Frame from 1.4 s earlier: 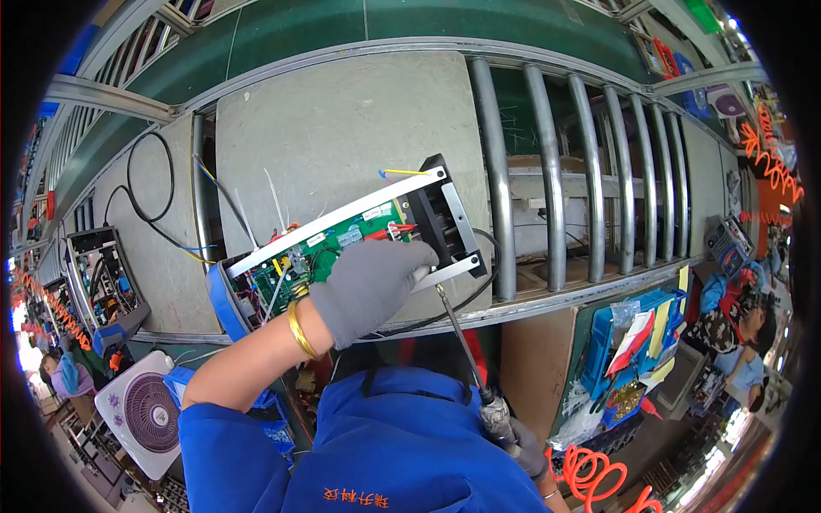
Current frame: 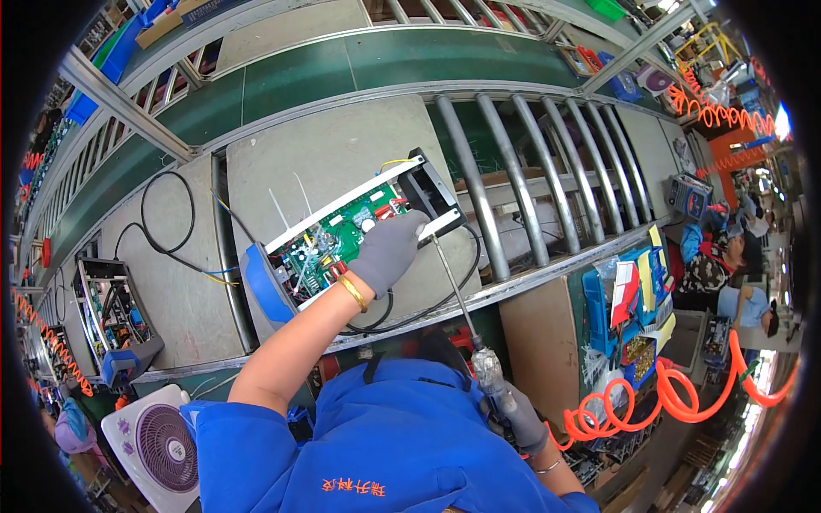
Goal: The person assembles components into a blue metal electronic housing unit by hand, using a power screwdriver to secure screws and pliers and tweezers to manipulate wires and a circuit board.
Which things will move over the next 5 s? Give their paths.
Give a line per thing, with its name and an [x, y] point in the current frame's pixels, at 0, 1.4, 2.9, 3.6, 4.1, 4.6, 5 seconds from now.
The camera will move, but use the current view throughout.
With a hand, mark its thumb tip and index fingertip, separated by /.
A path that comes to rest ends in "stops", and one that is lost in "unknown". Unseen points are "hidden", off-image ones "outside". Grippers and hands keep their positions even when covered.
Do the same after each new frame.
power screwdriver with long bit: [486, 367] [487, 184] [501, 243] [409, 331] [374, 358] [414, 342] [425, 341]
blue-ended housing unit with green circuit board: [349, 237] [350, 238] [394, 202] stops
left hand: [419, 227]/[424, 224] [307, 315]/[262, 306] [274, 323]/[261, 313] [306, 482]/[302, 481] [307, 475]/[304, 475] [302, 473]/[300, 473] [305, 471]/[301, 468]
right hand: [511, 397]/[483, 398] [494, 225]/[484, 212] [526, 294]/[500, 275] [452, 358]/[426, 336] [415, 386]/[400, 363] [460, 368]/[441, 352] [470, 360]/[453, 347]

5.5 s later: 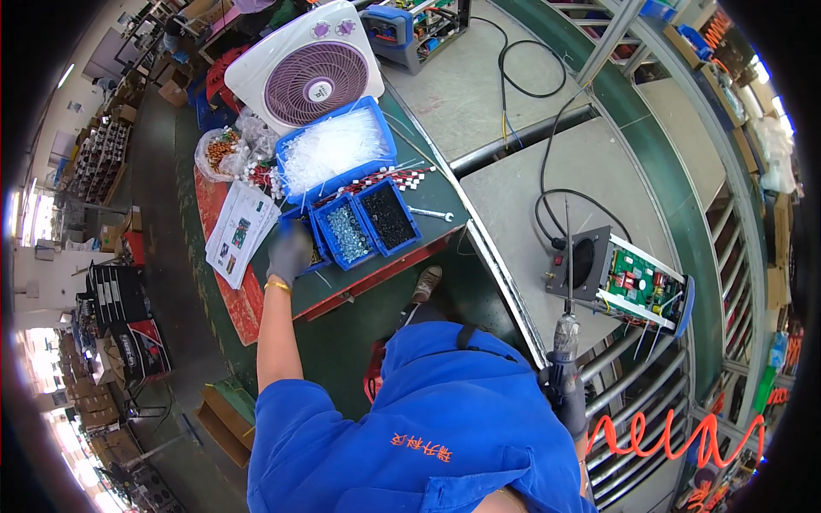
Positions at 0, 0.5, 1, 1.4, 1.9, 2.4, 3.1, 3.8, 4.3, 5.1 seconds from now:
power screwdriver with long bit: [566, 333] [566, 330] [574, 392] [581, 426] [592, 431] [594, 432] [590, 425] [601, 420] [612, 418] [614, 403]
left hand: [301, 238]/[301, 233] [300, 235]/[311, 221] [550, 235]/[559, 251] [614, 286]/[619, 302] [634, 304]/[635, 320] [642, 321]/[638, 332] [637, 314]/[633, 325] [641, 316]/[638, 321] [628, 292]/[625, 283] [629, 280]/[633, 268]
right hand: [575, 376]/[551, 366] [580, 373]/[555, 352] [584, 435]/[563, 409] [579, 466]/[567, 439] [588, 467]/[577, 440] [588, 462]/[578, 444] [582, 451]/[578, 434] [599, 449]/[584, 434] [614, 449]/[587, 443] [616, 430]/[594, 424]

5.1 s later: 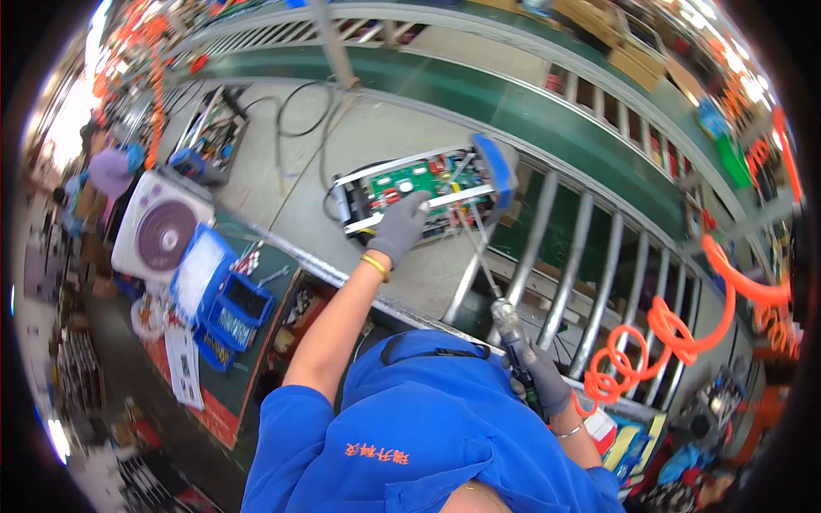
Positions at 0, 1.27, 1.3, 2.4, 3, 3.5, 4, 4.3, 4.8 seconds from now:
power screwdriver with long bit: [507, 321] [507, 325] [508, 326] [495, 331] [493, 338] [490, 340] [491, 333] stops
left hand: [425, 204]/[429, 191] [232, 310]/[236, 313] [229, 306]/[236, 309] [457, 191]/[457, 192] [452, 197]/[452, 197] [448, 203]/[452, 202] [448, 203]/[455, 199] stops
right hand: [527, 347]/[509, 354] [513, 349]/[507, 349] [513, 348]/[507, 348] [498, 360]/[491, 357] [493, 363]/[489, 357] [495, 362]/[487, 358] [501, 355]/[487, 353] [498, 357]/[487, 353] [500, 338]/[489, 353]

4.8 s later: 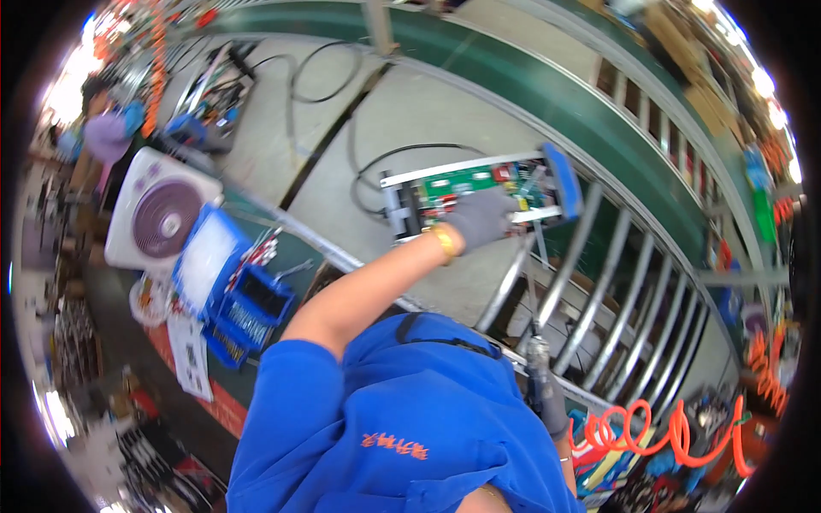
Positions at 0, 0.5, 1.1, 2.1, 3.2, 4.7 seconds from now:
power screwdriver with long bit: [538, 358] [545, 356] [538, 361] [530, 359] [529, 356] [497, 386]
small silver wrench: [295, 268] [294, 258] [292, 245] [529, 195] [506, 116] [293, 268]
left hand: [508, 218]/[514, 211] [307, 241]/[304, 236] [296, 251]/[292, 247] [527, 202]/[522, 197] [521, 131]/[512, 124] [418, 268]/[429, 264]
right hand: [546, 372]/[528, 379] [560, 383]/[538, 368] [547, 387]/[531, 379] [535, 385]/[521, 379] [527, 391]/[522, 374] [495, 427]/[498, 394]

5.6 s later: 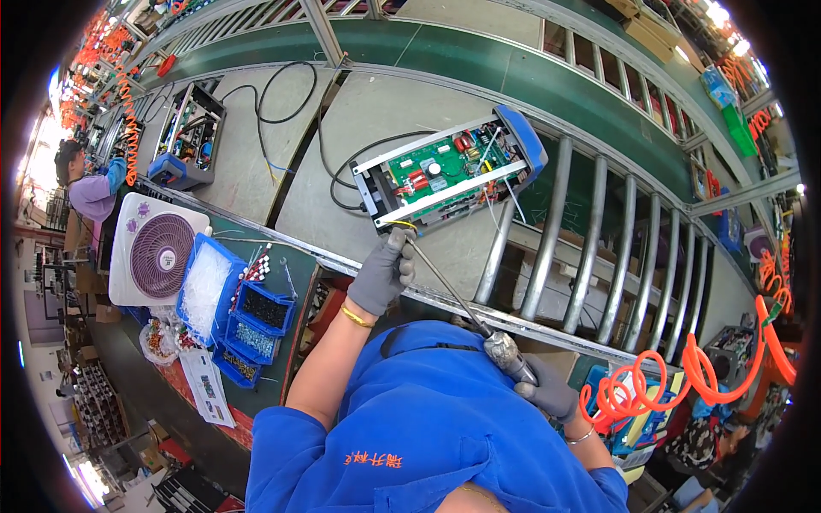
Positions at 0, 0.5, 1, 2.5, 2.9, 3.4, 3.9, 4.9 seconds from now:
power screwdriver with long bit: [503, 351] [502, 351] [492, 342] [484, 338] [484, 335] [493, 332] [493, 333] [485, 339]
left hand: [395, 230]/[410, 238] [406, 230]/[424, 236] [378, 210]/[356, 185] [400, 232]/[401, 223] [396, 239]/[397, 229] [254, 332]/[251, 329] [266, 337]/[265, 337] [341, 200]/[348, 198]
right hand: [514, 391]/[512, 360] [518, 387]/[509, 367] [503, 375]/[496, 361] [505, 368]/[489, 363] [496, 369]/[486, 363] [505, 358]/[495, 345] [505, 361]/[496, 348] [496, 369]/[490, 361]

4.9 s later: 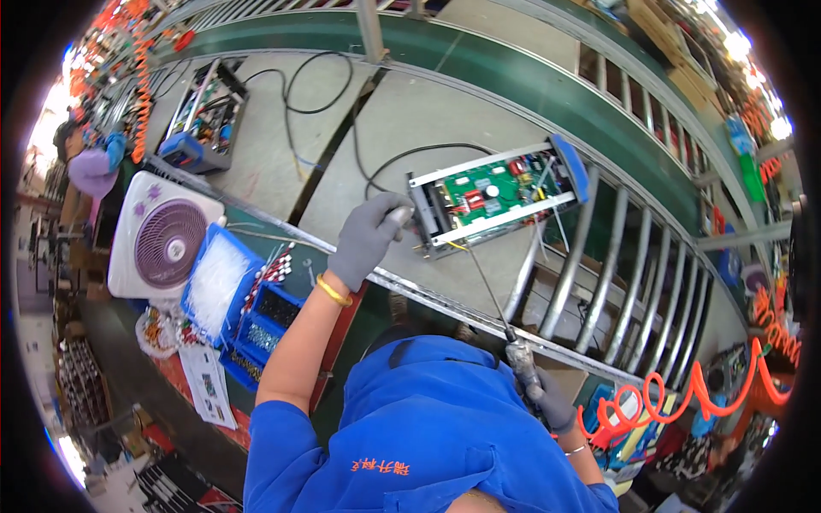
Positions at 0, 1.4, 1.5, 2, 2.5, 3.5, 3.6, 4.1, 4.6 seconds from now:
power screwdriver with long bit: [521, 359] [501, 367] [499, 368] [492, 369] [499, 372] [502, 367] [503, 367] [511, 372] [504, 372]
small silver wrench: [310, 272] [310, 272] [310, 272] [310, 272] [310, 272] [310, 272] [310, 272] [322, 264] [378, 204]
left hand: [402, 211]/[406, 209] [455, 228]/[454, 226] [454, 228]/[455, 226] [455, 228]/[457, 226] [454, 228]/[455, 223] [451, 239]/[456, 229] [448, 242]/[453, 228] [326, 275]/[318, 277] [367, 189]/[375, 197]
right hand: [533, 389]/[520, 380] [510, 399]/[494, 386] [510, 399]/[493, 384] [506, 399]/[482, 381] [525, 399]/[490, 398] [513, 391]/[497, 390] [514, 389]/[498, 387] [515, 388]/[504, 387] [507, 384]/[497, 385]

